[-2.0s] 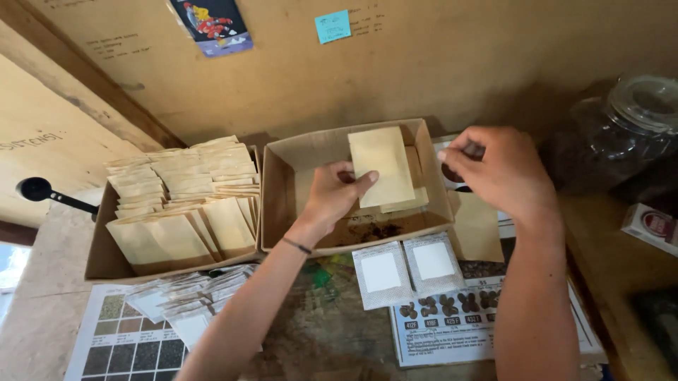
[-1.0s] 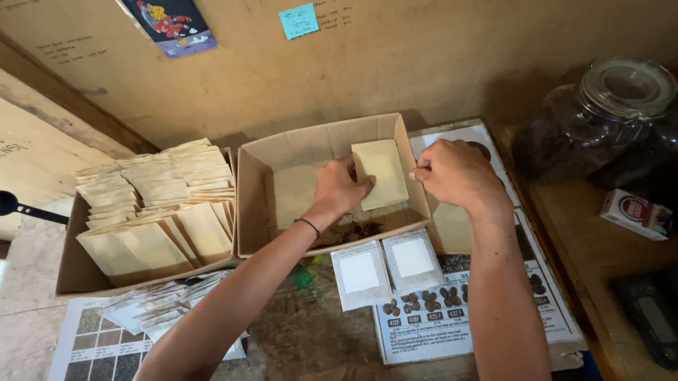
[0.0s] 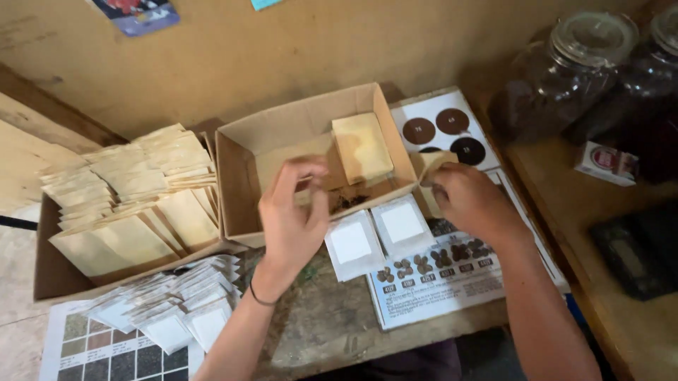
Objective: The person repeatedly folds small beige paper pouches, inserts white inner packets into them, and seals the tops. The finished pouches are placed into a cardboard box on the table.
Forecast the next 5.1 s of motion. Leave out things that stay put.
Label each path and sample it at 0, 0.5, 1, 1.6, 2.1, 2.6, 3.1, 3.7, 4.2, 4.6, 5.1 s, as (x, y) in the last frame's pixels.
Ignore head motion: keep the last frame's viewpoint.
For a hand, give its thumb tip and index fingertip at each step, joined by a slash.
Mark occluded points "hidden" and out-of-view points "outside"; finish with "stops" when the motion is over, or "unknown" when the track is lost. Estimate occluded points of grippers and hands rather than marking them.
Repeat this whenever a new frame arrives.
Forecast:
beige paper pouch: (436, 178) (438, 179) (437, 177) (439, 177) (438, 179) (418, 167) (307, 147) (304, 147) (286, 112) (293, 134) (300, 149)
left hand: (312, 185)/(324, 169) (301, 230)/(310, 231) (298, 232)/(308, 230) (300, 229)/(309, 228) (300, 231)/(308, 229) (301, 204)/(294, 184) (263, 143)/(267, 143) (253, 142)/(264, 147) (324, 157)/(309, 134) (307, 150)/(294, 168) (313, 164)/(292, 170)
right hand: (434, 185)/(430, 193) (431, 217)/(431, 214) (434, 221)/(429, 210) (432, 221)/(429, 210) (441, 214)/(443, 213) (450, 168)/(472, 177) (341, 123)/(348, 136) (343, 122)/(358, 142) (325, 149)/(330, 143) (318, 152)/(306, 131) (324, 146)/(305, 132)

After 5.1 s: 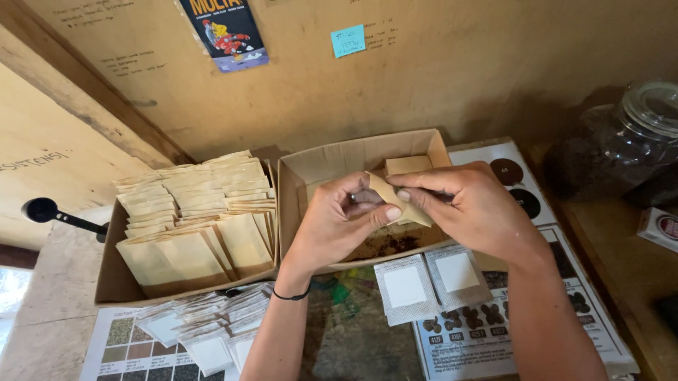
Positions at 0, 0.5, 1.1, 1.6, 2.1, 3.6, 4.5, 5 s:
beige paper pouch: (396, 199) (392, 197) (391, 195) (390, 195) (366, 180) (385, 172) (373, 169) (383, 173)
left hand: (398, 211)/(374, 214) (393, 204)/(392, 203) (392, 201)/(392, 200) (389, 196)/(394, 195) (379, 194)/(384, 198) (343, 187)/(339, 195) (334, 178)/(336, 177) (347, 184)/(347, 185)
right hand: (408, 194)/(388, 178) (402, 193)/(388, 179) (403, 190)/(385, 178) (402, 190)/(384, 175) (394, 193)/(380, 183) (423, 169)/(427, 168) (409, 179)/(412, 175) (421, 173)/(421, 171)

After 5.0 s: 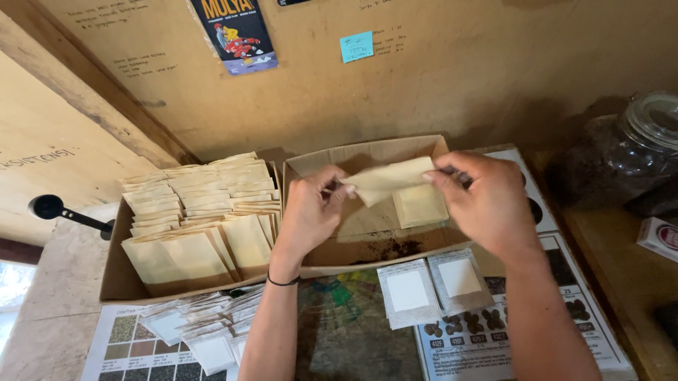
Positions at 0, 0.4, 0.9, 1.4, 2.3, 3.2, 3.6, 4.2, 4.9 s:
beige paper pouch: (391, 179) (387, 171) (363, 196) (359, 197) (366, 202) (381, 210) (379, 209) (376, 207) (351, 188)
white filter packet: (408, 292) (408, 292) (408, 292) (408, 292) (408, 292) (408, 292) (408, 292) (407, 295) (384, 240)
left hand: (354, 189)/(354, 190) (344, 165)/(340, 159) (349, 172)/(351, 168) (348, 170)/(362, 159) (373, 174)/(384, 175) (377, 190)/(393, 184) (375, 187)/(390, 185) (371, 187)/(388, 181) (335, 164)/(364, 158)
right hand: (429, 180)/(429, 178) (428, 171)/(428, 172) (377, 231)/(368, 236) (371, 237)/(350, 219) (374, 237)/(360, 215) (457, 300)/(452, 281) (391, 303)/(436, 272) (398, 301)/(429, 284) (406, 232)/(406, 214)

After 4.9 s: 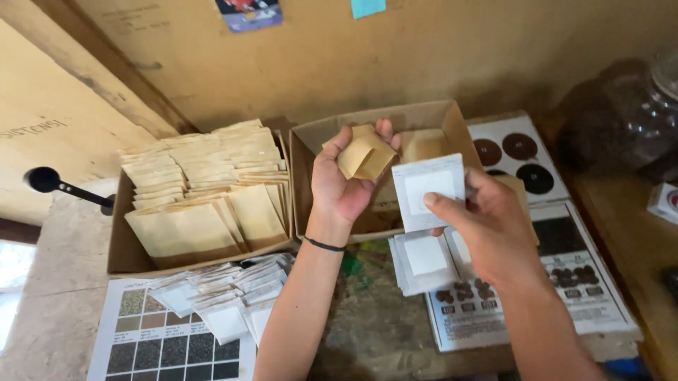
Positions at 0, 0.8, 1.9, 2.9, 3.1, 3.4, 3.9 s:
beige paper pouch: (364, 155) (338, 139) (340, 135) (333, 133) stops
white filter packet: (429, 192) (376, 171) (386, 167) (383, 168) (380, 169) stops
left hand: (349, 129)/(379, 123) (329, 120)/(317, 102) (330, 120)/(313, 89) (330, 119)/(301, 83) (329, 121)/(300, 83) (327, 118)/(298, 83) (322, 116)/(296, 81)
right hand: (427, 197)/(425, 179) (381, 160)/(375, 174) (377, 172)/(380, 174) (377, 170)/(374, 168) (378, 165)/(372, 160) (376, 166)/(371, 159) (373, 169)/(367, 159)

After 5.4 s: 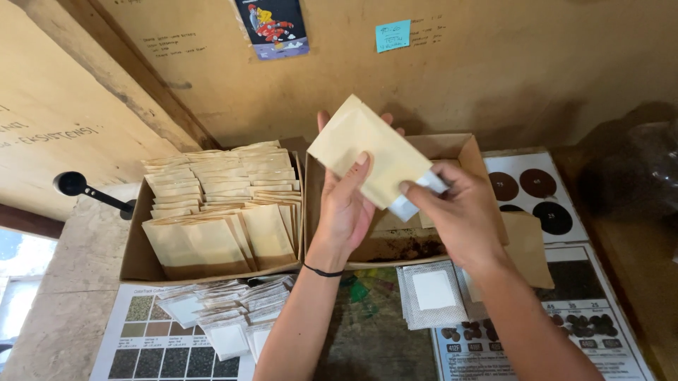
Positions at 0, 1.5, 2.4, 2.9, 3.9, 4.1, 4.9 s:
beige paper pouch: (369, 151) (363, 170) (355, 173) (357, 175) (364, 176) (365, 175) (410, 159)
white filter packet: (415, 196) (384, 205) (374, 204) (374, 204) (375, 202) hidden hidden
left hand: (367, 154)/(326, 109) (345, 151)/(345, 129) (343, 150)/(349, 131) (349, 152)/(354, 132) (354, 154)/(362, 136) (354, 156)/(362, 138) (419, 185)/(420, 180)
right hand: (407, 197)/(408, 190) (396, 193)/(390, 195) (390, 195)/(375, 198) (391, 198)/(379, 198) (397, 199)/(393, 199) (398, 196)/(396, 199) (429, 183)/(439, 196)

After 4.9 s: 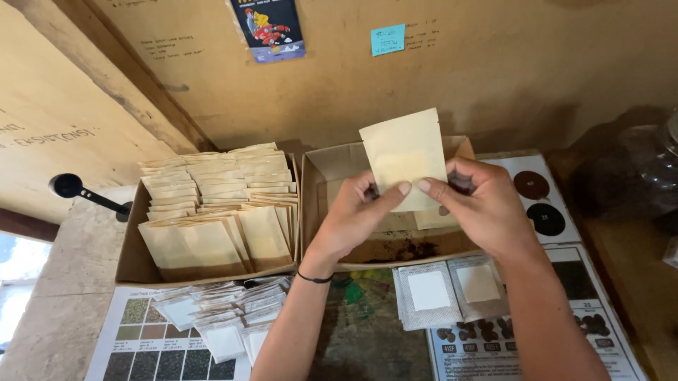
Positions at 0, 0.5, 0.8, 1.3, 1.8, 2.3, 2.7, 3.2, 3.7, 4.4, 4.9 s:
beige paper pouch: (405, 160) (406, 154) (404, 152) (403, 152) (399, 175) (414, 198) (411, 192) (429, 185) (440, 188) (446, 193) (451, 193)
left hand: (413, 185)/(414, 180) (415, 196)/(416, 187) (414, 196)/(413, 190) (416, 191)/(412, 191) (406, 181)/(410, 175) (407, 187)/(411, 186) (399, 177)/(402, 192) (411, 192)/(412, 195) (433, 194)/(419, 191) (440, 203)/(417, 192) (442, 206)/(432, 177)
right hand: (423, 183)/(433, 196) (427, 181)/(427, 198) (426, 181)/(430, 201) (426, 181)/(431, 200) (413, 191)/(427, 209) (418, 183)/(426, 202) (420, 198)/(417, 195) (444, 193)/(461, 199) (504, 169)/(510, 166) (494, 193)/(488, 186) (492, 192)/(488, 186)

